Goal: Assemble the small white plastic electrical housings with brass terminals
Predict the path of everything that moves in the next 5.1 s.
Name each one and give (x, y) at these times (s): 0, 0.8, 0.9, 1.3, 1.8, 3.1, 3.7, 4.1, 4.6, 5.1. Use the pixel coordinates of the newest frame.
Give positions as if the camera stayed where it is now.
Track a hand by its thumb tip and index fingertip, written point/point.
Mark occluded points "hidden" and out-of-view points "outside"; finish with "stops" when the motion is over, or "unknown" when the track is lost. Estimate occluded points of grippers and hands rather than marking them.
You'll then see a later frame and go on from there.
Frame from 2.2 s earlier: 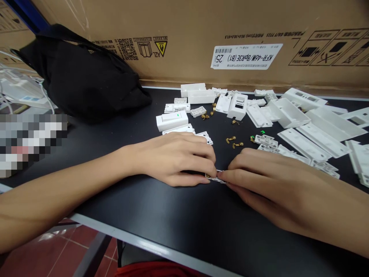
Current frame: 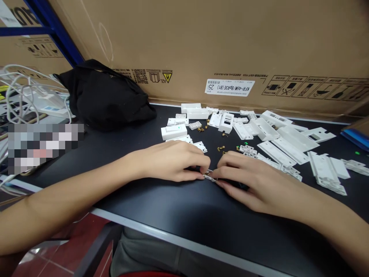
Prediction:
small white terminal base with brass contacts: (210, 176) (212, 169) (211, 169) (207, 163) (206, 168) (206, 176) (209, 178) stops
brass terminal strip: hidden (212, 179) (212, 179) (212, 179) (212, 180) (221, 173) (218, 171) (216, 162) (216, 164) (209, 174)
left hand: (200, 177)/(200, 177) (203, 174)/(208, 178) (204, 174)/(209, 177) (204, 171)/(206, 165) (198, 166)/(207, 163) (200, 168)/(211, 172) (217, 179)/(211, 172) (216, 163)/(210, 167) (216, 168)/(210, 163) (206, 179)/(206, 175)
right hand: (222, 181)/(212, 183) (221, 170)/(220, 172) (221, 169)/(220, 171) (224, 171)/(218, 171) (218, 180)/(215, 183) (230, 173)/(227, 177) (226, 168)/(222, 173) (221, 166)/(220, 169) (224, 164)/(221, 168) (218, 174)/(213, 180)

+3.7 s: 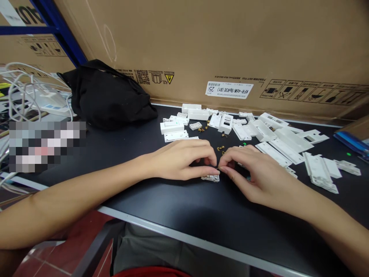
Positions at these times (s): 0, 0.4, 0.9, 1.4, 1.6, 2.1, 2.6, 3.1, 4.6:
brass terminal strip: (219, 169) (218, 161) (218, 163) (211, 173) (213, 173) (214, 174) (214, 175) (215, 174) hidden
left hand: (218, 177)/(212, 170) (217, 162)/(211, 166) (217, 166)/(211, 161) (207, 178)/(207, 174) (210, 179)/(209, 176) (208, 179)/(210, 177) (209, 179)/(210, 177) (209, 178)/(211, 178) (209, 179)/(212, 180)
right hand: (227, 167)/(223, 172) (222, 164)/(221, 167) (225, 163)/(222, 167) (219, 172)/(214, 178) (219, 171)/(216, 177) (219, 170)/(225, 181) (218, 170)/(221, 179) (230, 175)/(226, 185) (227, 179)/(220, 186)

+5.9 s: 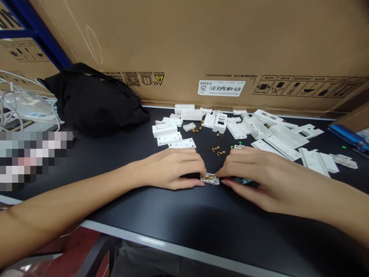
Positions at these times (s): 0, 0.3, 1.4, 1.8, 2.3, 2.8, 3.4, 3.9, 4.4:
flat white mounting plate: (182, 145) (182, 145) (192, 147) (197, 155) (189, 151) (185, 148) (189, 153) stops
small brass contact: hidden hidden hidden hidden (199, 129) (206, 134) (210, 137) stops
left hand: (203, 184)/(203, 180) (202, 184)/(205, 179) (187, 154)/(198, 160) (181, 155)/(196, 163) (181, 150)/(189, 154) (179, 149)/(187, 152) (183, 152)/(190, 159) (183, 150)/(190, 156) (184, 150)/(191, 155)

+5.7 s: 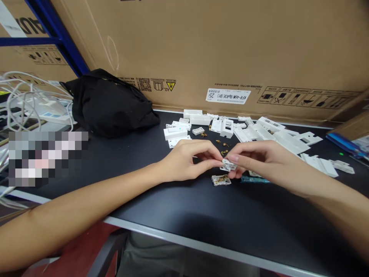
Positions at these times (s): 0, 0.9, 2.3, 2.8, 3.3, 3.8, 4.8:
small white terminal base with brass contacts: (221, 180) (221, 180) (222, 182) (223, 181) (223, 182) (225, 191) (244, 181)
small white terminal cap: (228, 165) (228, 169) (221, 178) (223, 178) (223, 179) (227, 190) (247, 180)
flat white mounting plate: hidden hidden (196, 151) (196, 151) (196, 151) (196, 151) (214, 175)
left hand: (224, 165)/(222, 163) (227, 180)/(226, 169) (216, 183)/(215, 179) (217, 183)/(212, 181) (217, 182)/(215, 184) (221, 193)/(214, 198) (212, 187)/(217, 188)
right hand: (226, 159)/(226, 168) (233, 169)/(232, 170) (231, 182)/(223, 180) (227, 181)/(221, 181) (230, 180)/(224, 185) (234, 191)/(229, 198) (254, 189)/(250, 182)

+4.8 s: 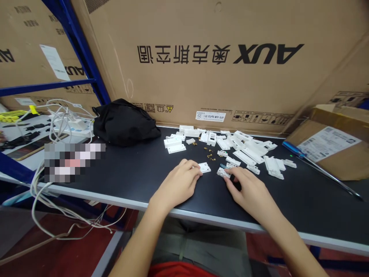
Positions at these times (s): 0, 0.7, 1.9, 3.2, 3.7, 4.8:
small white terminal base with brass contacts: (223, 175) (227, 175) (224, 180) (210, 189) (208, 188) (203, 183)
small white terminal cap: (223, 172) (227, 173) (224, 178) (210, 187) (208, 186) (203, 180)
flat white mounting plate: (201, 168) (204, 176) (207, 183) (210, 190) (208, 190) (205, 183)
small teal screwdriver: (225, 167) (225, 167) (225, 167) (225, 167) (225, 167) (307, 165)
left hand: (199, 175)/(203, 177) (196, 183)/(200, 184) (196, 184)/(200, 188) (201, 190)/(206, 189) (201, 189)/(204, 189) (197, 185)/(199, 182)
right hand: (228, 177)/(226, 173) (228, 179)/(228, 172) (227, 183)/(225, 177) (220, 188)/(214, 189) (219, 191)/(212, 192) (311, 168)/(315, 174)

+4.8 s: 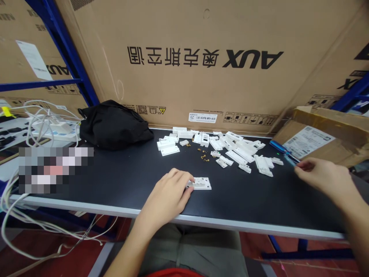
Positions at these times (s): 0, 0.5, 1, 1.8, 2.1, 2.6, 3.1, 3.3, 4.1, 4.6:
small white terminal base with brass contacts: (198, 185) (199, 185) (201, 182) (201, 184) (202, 184) (201, 185) (201, 185) (201, 185) (206, 187) (204, 188)
small white terminal cap: (198, 182) (199, 182) (201, 180) (201, 181) (202, 182) (201, 182) (201, 183) (202, 182) (206, 184) (203, 186)
small white terminal cap: (215, 154) (215, 154) (215, 154) (204, 164) stops
white box-shaped housing cover: (166, 144) (166, 144) (166, 144) (166, 144) (166, 144) (166, 144) (167, 143) (165, 143) (215, 154) (241, 187)
left hand: (192, 186)/(194, 184) (191, 186)/(193, 184) (190, 184)/(194, 185) (190, 185)/(191, 186) (190, 185)/(191, 187) (188, 186)/(193, 182) (190, 188)/(198, 183) (191, 188)/(197, 184) (194, 192)/(197, 185) (202, 200)/(197, 189)
right hand: (296, 165)/(301, 171) (237, 149)/(239, 152) (217, 155)/(218, 156) (206, 167)/(203, 164) (205, 164)/(204, 163) (209, 160)/(208, 162) (176, 146)/(172, 142) (169, 146)/(165, 143) (218, 150)/(217, 162) (236, 191)/(232, 180)

